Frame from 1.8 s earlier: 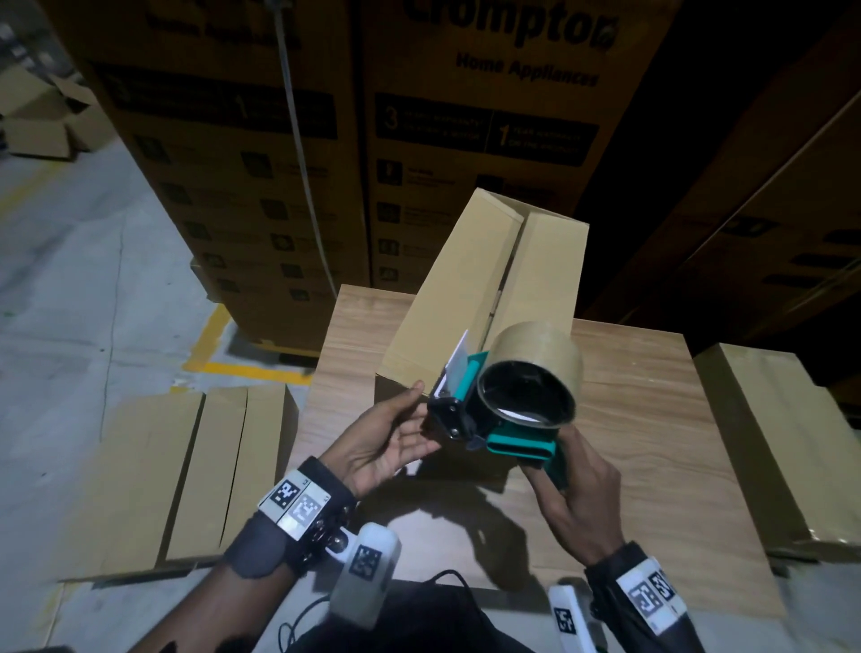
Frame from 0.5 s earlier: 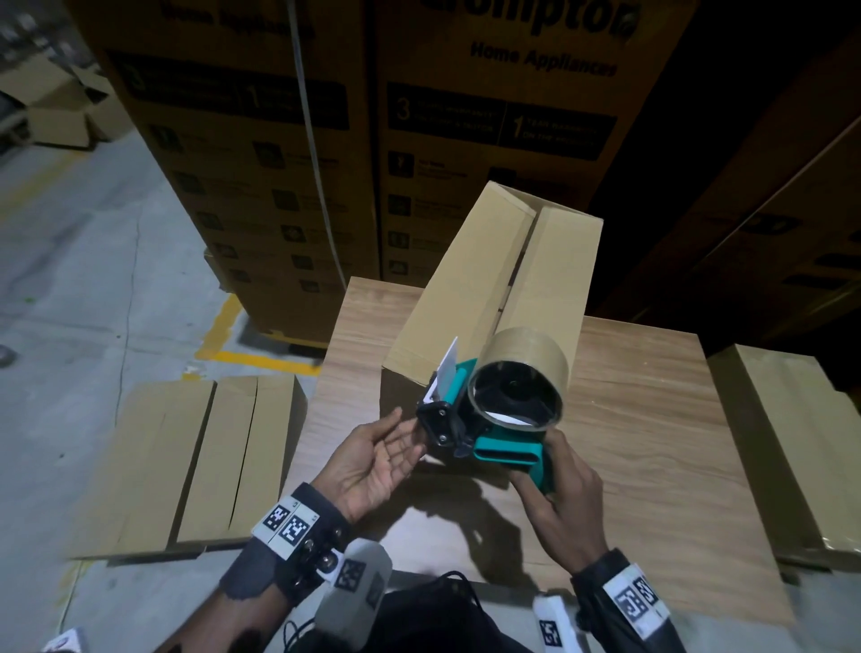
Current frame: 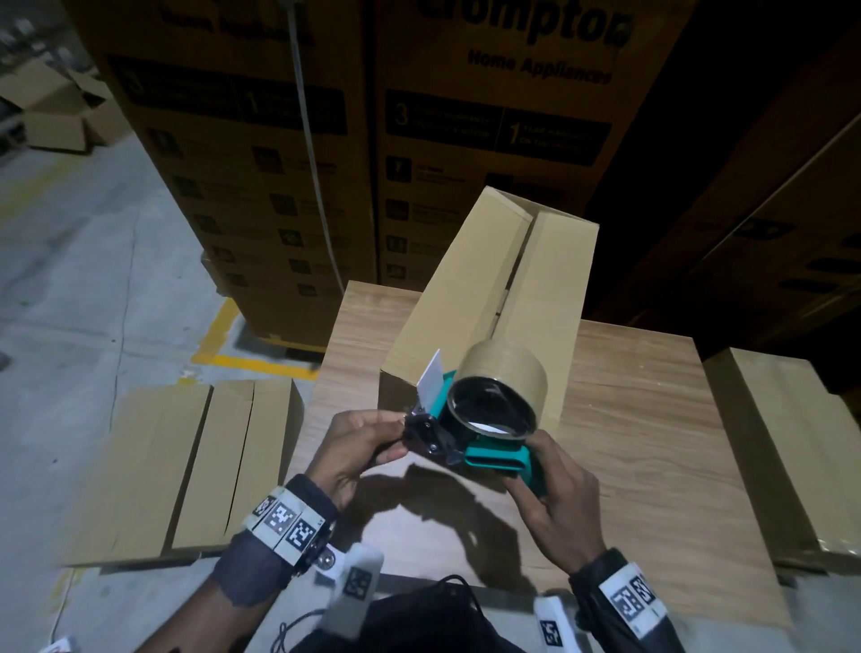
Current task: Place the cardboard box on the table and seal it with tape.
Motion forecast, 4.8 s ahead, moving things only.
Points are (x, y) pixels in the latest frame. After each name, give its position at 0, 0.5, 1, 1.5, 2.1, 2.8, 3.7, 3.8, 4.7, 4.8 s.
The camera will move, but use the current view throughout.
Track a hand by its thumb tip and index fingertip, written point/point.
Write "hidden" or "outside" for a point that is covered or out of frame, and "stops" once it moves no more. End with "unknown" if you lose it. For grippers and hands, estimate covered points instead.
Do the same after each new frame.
teal tape dispenser with tape roll: (482, 417) (510, 386) (493, 388) (492, 390) (491, 391) (500, 393) (586, 436) (585, 436) (587, 437) (594, 437)
left hand: (397, 428)/(406, 425) (358, 360)/(362, 359) (364, 360)/(363, 360) (375, 374)/(376, 374) (394, 410)/(389, 345) (377, 414)/(420, 372) (466, 426)/(477, 393) (469, 429)/(475, 391) (482, 467)/(511, 441) (473, 464)/(515, 434)
right hand: (504, 473)/(511, 444) (545, 436)/(545, 405) (538, 443)/(526, 410) (534, 446)/(521, 409) (533, 444)/(520, 405) (548, 445)/(536, 405) (623, 490)/(617, 444) (621, 491)/(616, 447) (619, 493)/(618, 449) (629, 497)/(628, 453)

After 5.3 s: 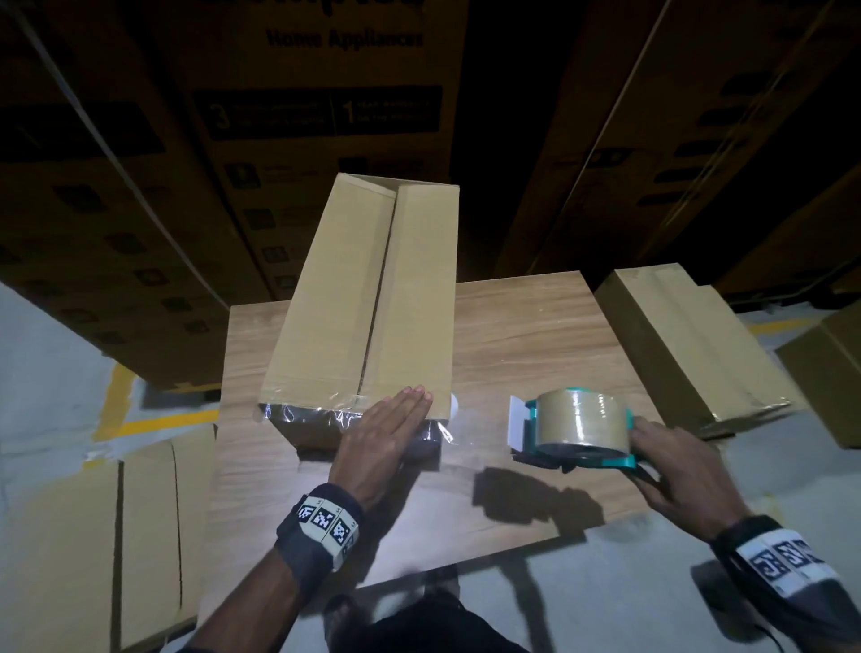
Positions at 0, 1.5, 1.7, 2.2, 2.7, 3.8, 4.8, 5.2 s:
teal tape dispenser with tape roll: (579, 434) (509, 487) (489, 500) stops
left hand: (374, 457)/(420, 402) (380, 418)/(377, 372) (270, 407)/(265, 376) (276, 431)/(267, 389) (292, 436)/(305, 396) (360, 426)/(375, 408) (357, 427)/(350, 415) (309, 438)/(306, 416)
right hand: (630, 476)/(614, 441) (512, 508)/(531, 499) (506, 428)/(510, 404) (485, 421)/(488, 394) (476, 432)/(449, 382) (404, 417)/(409, 391) (414, 426)/(423, 414) (450, 433)/(458, 402)

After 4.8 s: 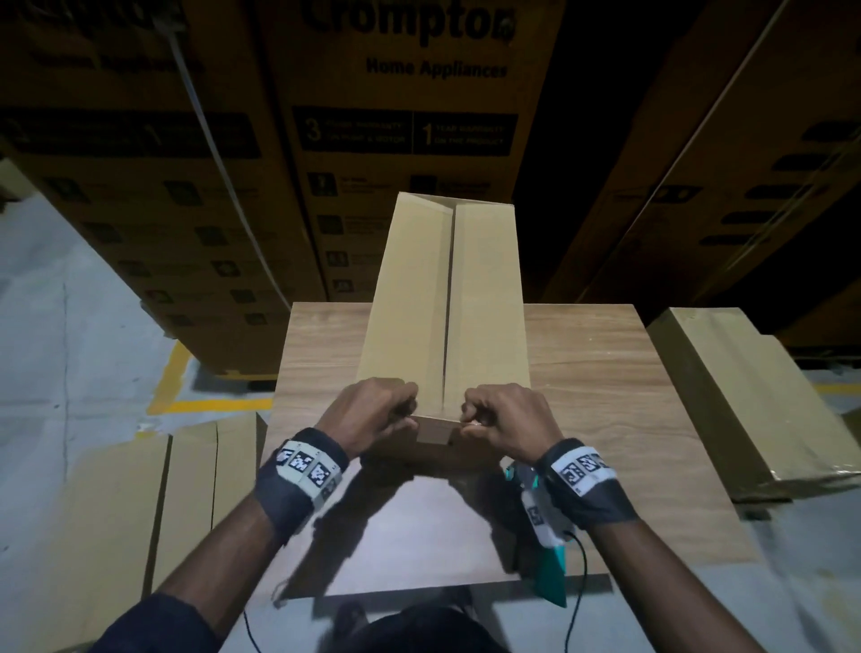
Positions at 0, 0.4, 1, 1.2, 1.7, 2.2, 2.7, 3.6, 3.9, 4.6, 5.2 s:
long plain cardboard box: (445, 326) (445, 326) (366, 352) (347, 365) (356, 365) (406, 334) (416, 336) (426, 318) stops
teal tape dispenser with tape roll: (538, 512) (538, 512) (538, 512) (538, 512) (538, 512) (538, 512) (538, 512) (551, 510) (576, 475) (427, 430) (399, 434)
left hand: (411, 428)/(406, 415) (367, 431)/(366, 410) (399, 503)/(411, 464) (484, 482)/(492, 431) (243, 439)/(213, 371) (432, 504)/(404, 426) (362, 440)/(352, 368) (395, 439)/(392, 392) (354, 432)/(356, 398) (338, 413)/(378, 420) (353, 459)/(367, 454)
right hand: (465, 434)/(477, 423) (500, 445)/(511, 416) (511, 383)/(504, 354) (523, 344)/(505, 311) (448, 432)/(443, 409) (491, 342)/(497, 310) (413, 465)/(456, 385) (540, 537)/(569, 529) (567, 496)/(580, 471) (464, 485)/(465, 455) (446, 488)/(443, 453)

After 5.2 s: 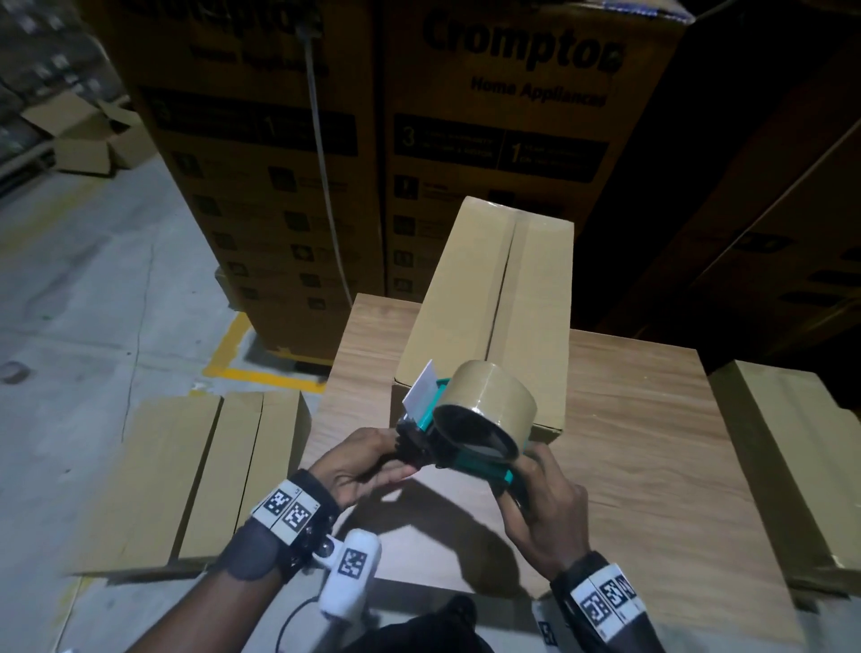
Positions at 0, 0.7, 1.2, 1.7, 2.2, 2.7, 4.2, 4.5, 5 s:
teal tape dispenser with tape roll: (471, 425) (469, 395) (512, 390) (507, 387) (506, 390) (505, 394) (605, 417) (597, 423) (607, 420)
left hand: (410, 445)/(421, 443) (387, 400)/(391, 401) (372, 366)/(367, 370) (370, 362)/(367, 376) (383, 381)/(378, 392) (382, 426)/(361, 396) (406, 433)/(442, 387) (434, 452)/(468, 399) (449, 447)/(510, 411)
right hand: (497, 490)/(500, 455) (527, 451)/(514, 415) (559, 436)/(553, 402) (555, 431)/(546, 397) (551, 437)/(542, 401) (550, 440)/(540, 405) (643, 470)/(634, 431) stops

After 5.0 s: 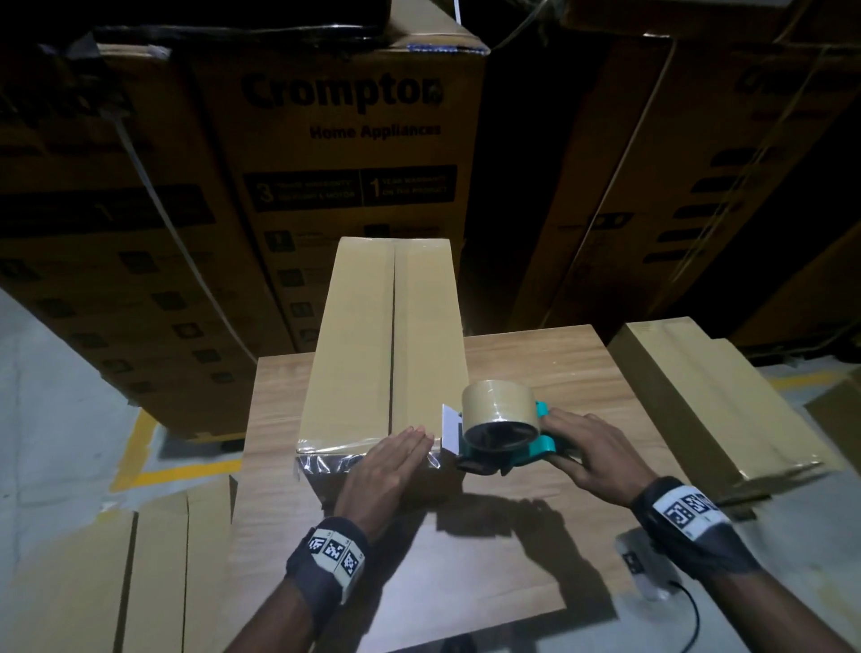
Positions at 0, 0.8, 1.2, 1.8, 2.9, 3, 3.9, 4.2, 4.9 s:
teal tape dispenser with tape roll: (500, 431) (521, 451) (559, 449) (517, 471) (535, 512) (521, 524) stops
left hand: (374, 499)/(423, 443) (423, 513)/(439, 451) (407, 498)/(451, 447) (414, 486)/(452, 444) (318, 483)/(278, 439) (298, 474)/(264, 439) (296, 488)/(313, 439) (306, 488)/(317, 442) (312, 478)/(315, 444)
right hand: (545, 463)/(527, 432) (558, 486)/(538, 448) (591, 477)/(571, 439) (559, 507)/(532, 474) (536, 501)/(558, 490) (529, 478)/(549, 460) (490, 469)/(452, 421) (480, 470)/(452, 426) (452, 471)/(448, 427)

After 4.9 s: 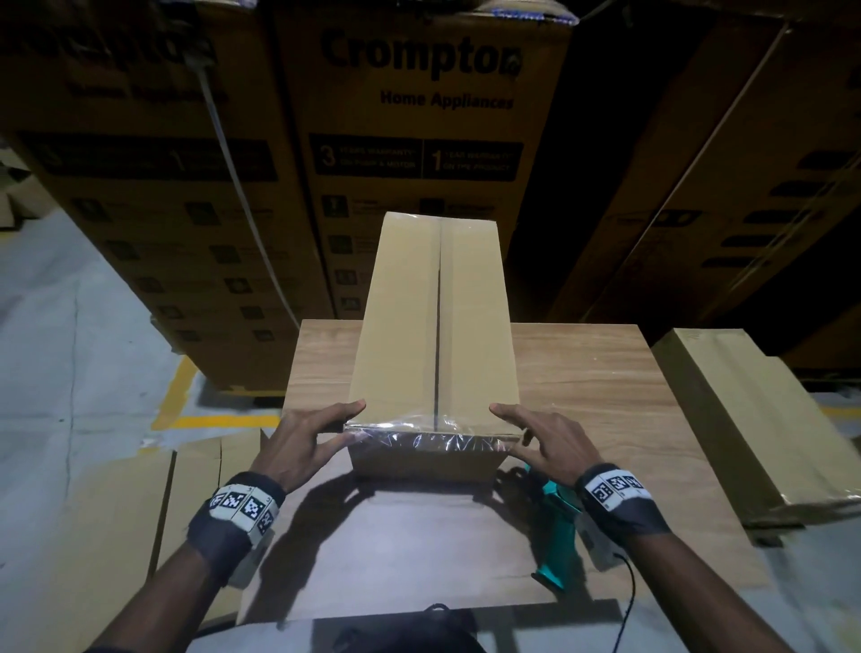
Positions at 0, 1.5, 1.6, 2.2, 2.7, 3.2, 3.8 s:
long plain cardboard box: (435, 345) (435, 345) (435, 345) (435, 345) (432, 343) (418, 416) (431, 413)
left hand: (359, 437)/(362, 405) (393, 446)/(382, 434) (372, 447)/(354, 433) (365, 415)/(331, 407) (374, 345)/(358, 364) (342, 447)/(336, 448) (384, 350)/(382, 364)
right hand: (495, 449)/(492, 406) (484, 452)/(488, 427) (495, 457)/(500, 427) (495, 450)/(518, 381) (475, 348)/(485, 359) (454, 461)/(470, 457) (487, 351)/(494, 362)

